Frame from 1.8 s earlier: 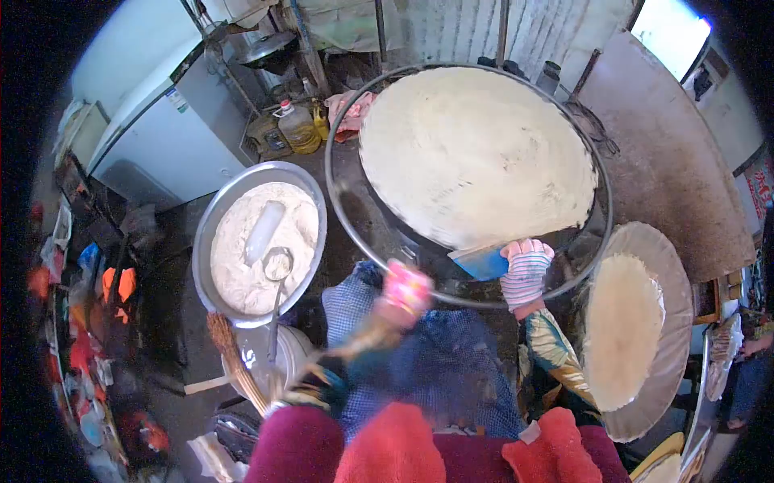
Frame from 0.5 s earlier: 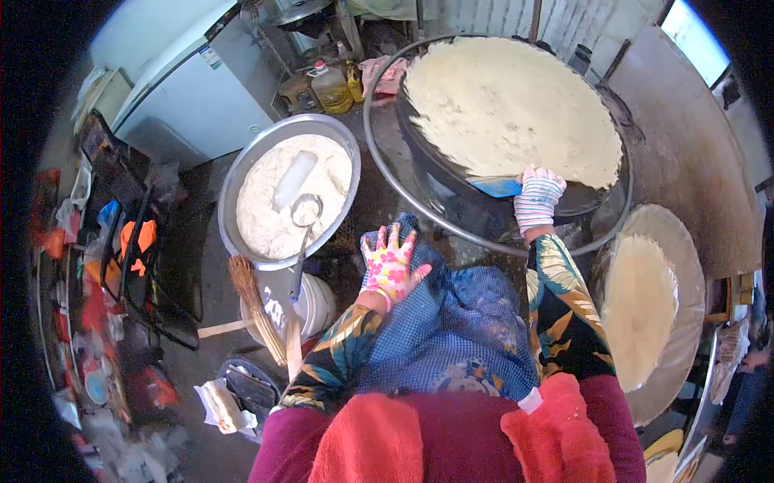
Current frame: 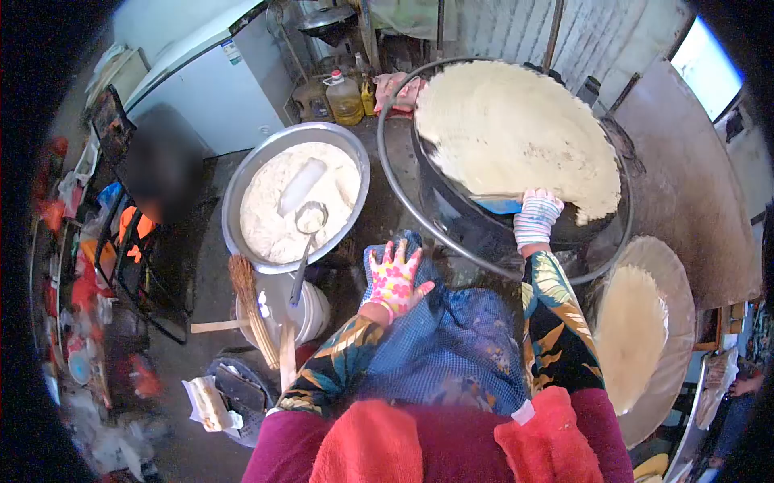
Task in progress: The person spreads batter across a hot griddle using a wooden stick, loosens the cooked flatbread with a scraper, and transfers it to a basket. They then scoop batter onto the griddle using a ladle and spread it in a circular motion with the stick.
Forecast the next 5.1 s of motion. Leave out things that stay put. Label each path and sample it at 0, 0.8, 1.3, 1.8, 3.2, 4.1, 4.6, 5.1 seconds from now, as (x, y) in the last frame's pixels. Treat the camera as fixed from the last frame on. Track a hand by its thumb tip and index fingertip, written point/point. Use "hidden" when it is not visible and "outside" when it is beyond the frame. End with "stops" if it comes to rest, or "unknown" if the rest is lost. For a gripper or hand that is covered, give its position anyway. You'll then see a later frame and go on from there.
blue scraper: (497, 204) (459, 163) (451, 151) (452, 144) (461, 101) (596, 190) (600, 347) (571, 455)
large round flatbread: (515, 139) (507, 120) (517, 121) (523, 125) (539, 144) (559, 114) (528, 152) (528, 152)
left hand: (432, 285)/(419, 247) (337, 154)/(333, 120) (414, 202)/(406, 205) (443, 291)/(435, 256) unknown
right hand: (520, 197)/(525, 199) (486, 172)/(477, 164) (478, 161)/(472, 156) (477, 155)/(474, 153) (474, 110)/(474, 114) (574, 177)/(576, 174) (547, 454)/(552, 452) (563, 413)/(567, 410)

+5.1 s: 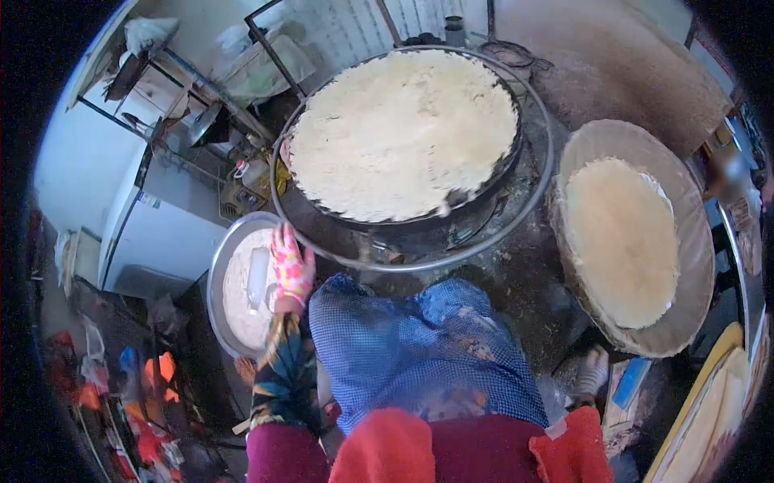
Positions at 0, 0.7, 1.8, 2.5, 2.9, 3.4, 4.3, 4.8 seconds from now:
large round flatbread: (403, 135) (403, 135) (399, 135) (497, 168) (681, 148) (635, 228) (573, 250) (573, 250)
long wooden spreading stick: (316, 416) (316, 416) (316, 416) (316, 416) (316, 416) (316, 416) (316, 416) (342, 402)
left hand: (308, 247)/(288, 224) (358, 256)/(349, 258) (357, 215)/(339, 183) (370, 272)/(352, 249) (380, 272)/(377, 264) (370, 266)/(362, 264) (324, 407)/(310, 400) (297, 430)/(305, 426)
right hand: (594, 350)/(599, 344) (504, 162)/(508, 169) (500, 202)/(496, 180) (614, 161)/(608, 162) (696, 86)/(701, 89) (592, 246)/(592, 247) (346, 350)/(344, 344) (312, 419)/(311, 407)

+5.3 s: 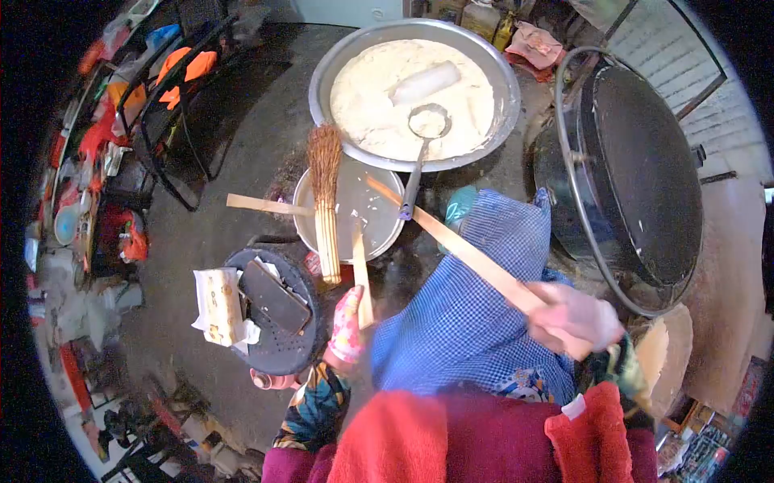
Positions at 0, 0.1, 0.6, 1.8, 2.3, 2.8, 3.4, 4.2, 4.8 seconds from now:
long wooden spreading stick: (466, 254) (488, 273) (463, 276) (481, 196) (674, 330) (648, 261) (653, 275) (664, 254) (674, 293)
flat wooden stick: (360, 272) (360, 273) (378, 283) (406, 281) stops
straw brush: (325, 202) (325, 202) (325, 202) (349, 202) (322, 193) (323, 171) stops
metal ladle with blue handle: (418, 159) (418, 159) (418, 159) (418, 159) (418, 159) (438, 147) (441, 160) (393, 165) (440, 166)
left hand: (357, 287)/(368, 296) (355, 285)/(367, 293) (387, 314)/(399, 322) (372, 251)/(348, 219) (365, 191)/(349, 174) (435, 171)/(429, 153) (434, 187)/(435, 168) (389, 181)/(386, 187) unknown
right hand: (531, 317)/(513, 312) (567, 336)/(542, 331) (485, 311)/(478, 302) (492, 256)/(488, 273) (623, 345)/(625, 342) (582, 342)/(582, 337) (590, 339)/(589, 336) (594, 330)/(592, 320) unknown

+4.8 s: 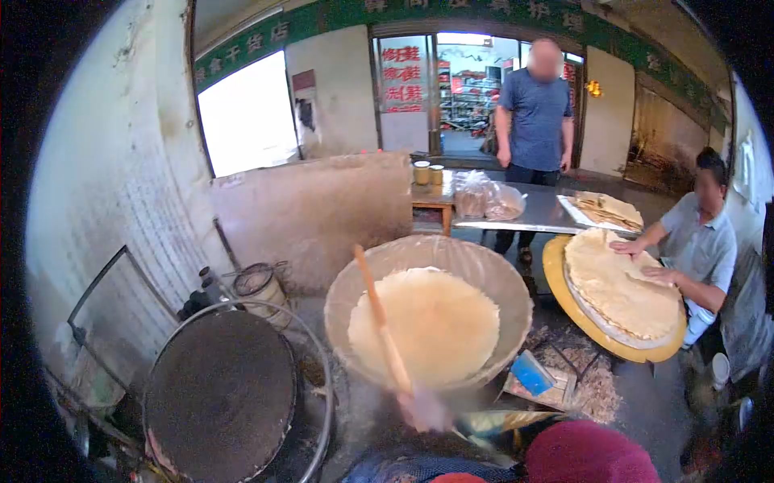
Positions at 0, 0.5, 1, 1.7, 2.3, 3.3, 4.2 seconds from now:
long wooden spreading stick: (280, 444) (303, 414) (234, 409) (274, 379) (278, 381) (262, 425) (264, 418)
metal ladle with blue handle: outside outside hidden (245, 453) outside outside outside

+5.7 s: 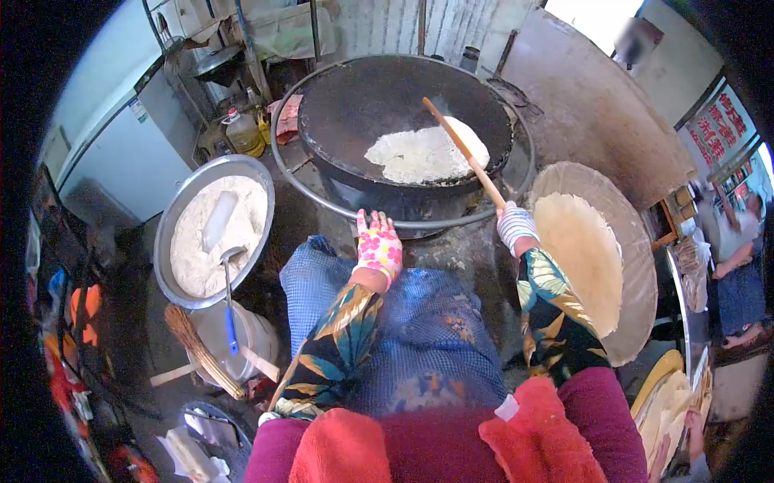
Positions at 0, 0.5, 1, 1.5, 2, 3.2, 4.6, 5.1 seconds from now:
round rotating griddle with ring rail: (405, 126) (408, 121) (429, 119) (398, 111) (403, 116) (406, 128) (410, 122) (399, 127)
long wooden spreading stick: (466, 153) (437, 171) (456, 148) (454, 142) (452, 150) (454, 160) (472, 147) (457, 163)
left hand: (395, 241)/(385, 217) (372, 235)/(362, 215) (351, 229)/(338, 205) (364, 233)/(353, 206) (360, 230)/(345, 207) (391, 238)/(384, 217) (382, 238)/(374, 215) (350, 226)/(339, 206)
right hand: (499, 211)/(507, 215) (494, 222)/(502, 225) (487, 206)/(488, 211) (485, 198)/(492, 204) (497, 204)/(505, 207) (496, 211)/(504, 213) (501, 204)/(509, 208) (501, 215)/(509, 219)

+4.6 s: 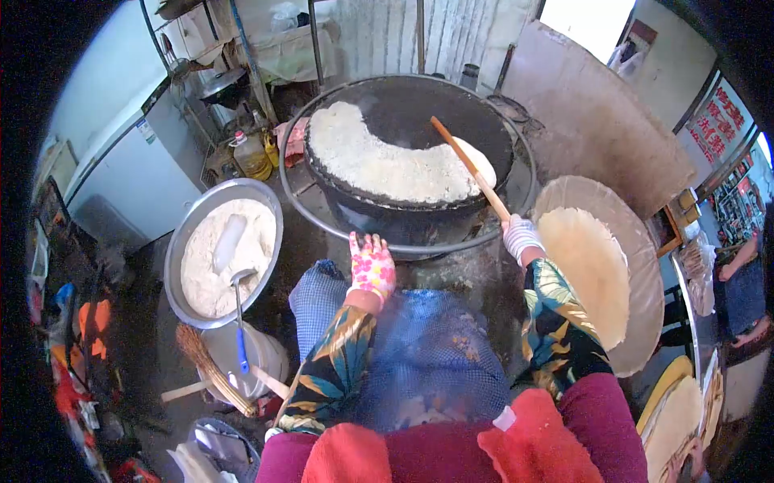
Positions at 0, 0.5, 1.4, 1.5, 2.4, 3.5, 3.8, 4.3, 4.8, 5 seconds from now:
round rotating griddle with ring rail: (411, 147) (402, 152) (420, 149) (432, 147) (436, 150) (400, 153) (396, 158) (402, 154) stops
long wooden spreading stick: (473, 169) (460, 185) (474, 178) (483, 176) (458, 172) (467, 172) (464, 179) (464, 173) (471, 177) (451, 176)
left hand: (388, 261)/(380, 239) (357, 250)/(346, 231) (388, 257)/(373, 250) (372, 258)/(363, 237) (409, 281)/(403, 249) (416, 276)/(408, 248) (393, 270)/(388, 247) (367, 258)/(362, 241) (418, 269)/(406, 242) (401, 263)/(397, 245)
right hand: (503, 224)/(511, 227) (504, 234)/(512, 238) (487, 255)/(494, 257) (505, 226)/(505, 234) (488, 227)/(492, 232) (507, 224)/(514, 228) (507, 233)/(515, 236) stops

